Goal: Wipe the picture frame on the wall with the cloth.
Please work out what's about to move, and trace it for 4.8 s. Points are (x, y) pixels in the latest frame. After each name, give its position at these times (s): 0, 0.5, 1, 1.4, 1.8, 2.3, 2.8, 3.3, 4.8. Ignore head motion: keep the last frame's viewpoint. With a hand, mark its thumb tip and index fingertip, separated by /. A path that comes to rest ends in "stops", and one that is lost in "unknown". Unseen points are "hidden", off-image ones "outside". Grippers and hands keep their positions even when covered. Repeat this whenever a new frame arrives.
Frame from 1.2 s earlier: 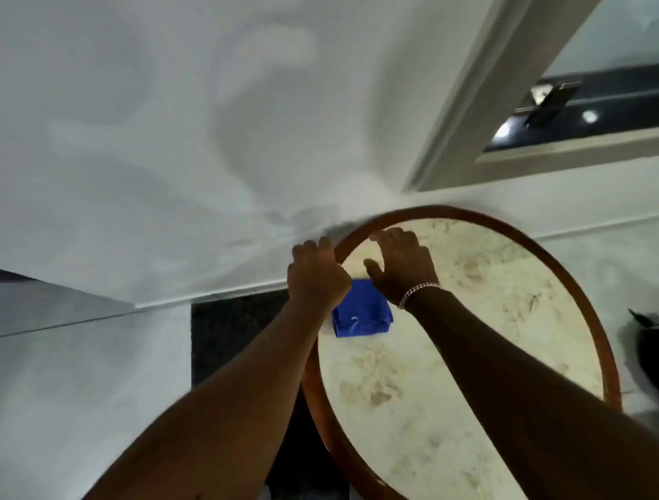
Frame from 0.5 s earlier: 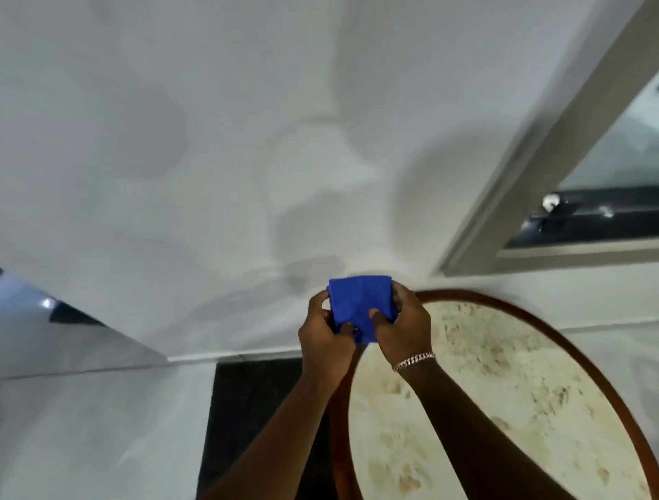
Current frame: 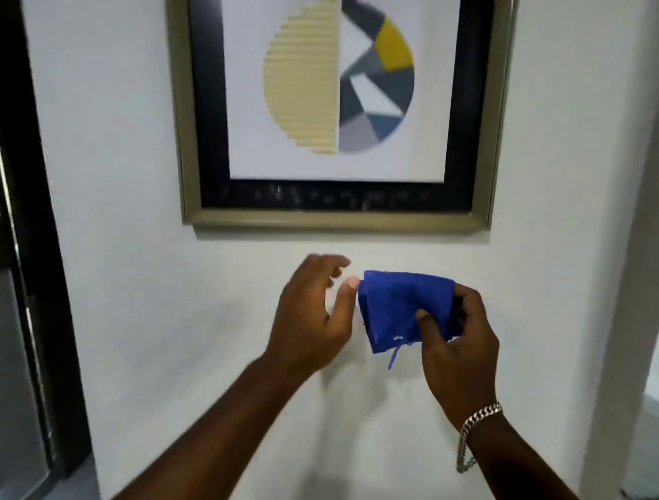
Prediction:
blue cloth: (406, 307) (394, 201) (369, 198) (354, 202) (361, 204) (364, 205) (353, 198) (275, 191) (331, 207)
left hand: (351, 281)/(349, 266) (320, 139)/(344, 98) (321, 140)/(349, 86) (321, 142)/(351, 85) (319, 141)/(349, 81) (319, 141)/(350, 83) (302, 138)/(330, 81) (289, 135)/(314, 76) (284, 135)/(302, 76)
right hand: (422, 316)/(434, 296) (418, 200)/(436, 173) (341, 223)/(366, 187) (332, 219)/(354, 186) (340, 217)/(365, 190) (358, 210)/(388, 186) (345, 202)/(375, 185) (253, 199)/(279, 181) (309, 230)/(332, 194)

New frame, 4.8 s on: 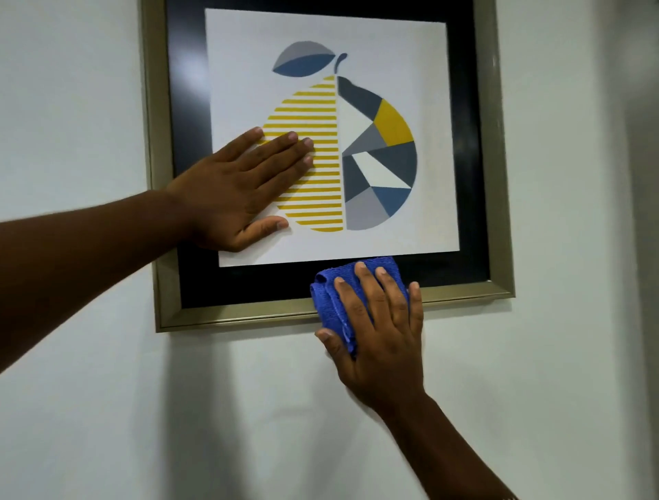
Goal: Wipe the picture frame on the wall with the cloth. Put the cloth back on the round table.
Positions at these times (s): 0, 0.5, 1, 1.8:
blue cloth: (357, 299) (470, 292) (498, 293) outside
left hand: (286, 217)/(304, 154) (328, 243)/(310, 192) (481, 302)/(472, 291) outside
right hand: (324, 324)/(345, 277) (430, 321)/(449, 264) (494, 310)/(515, 267) outside

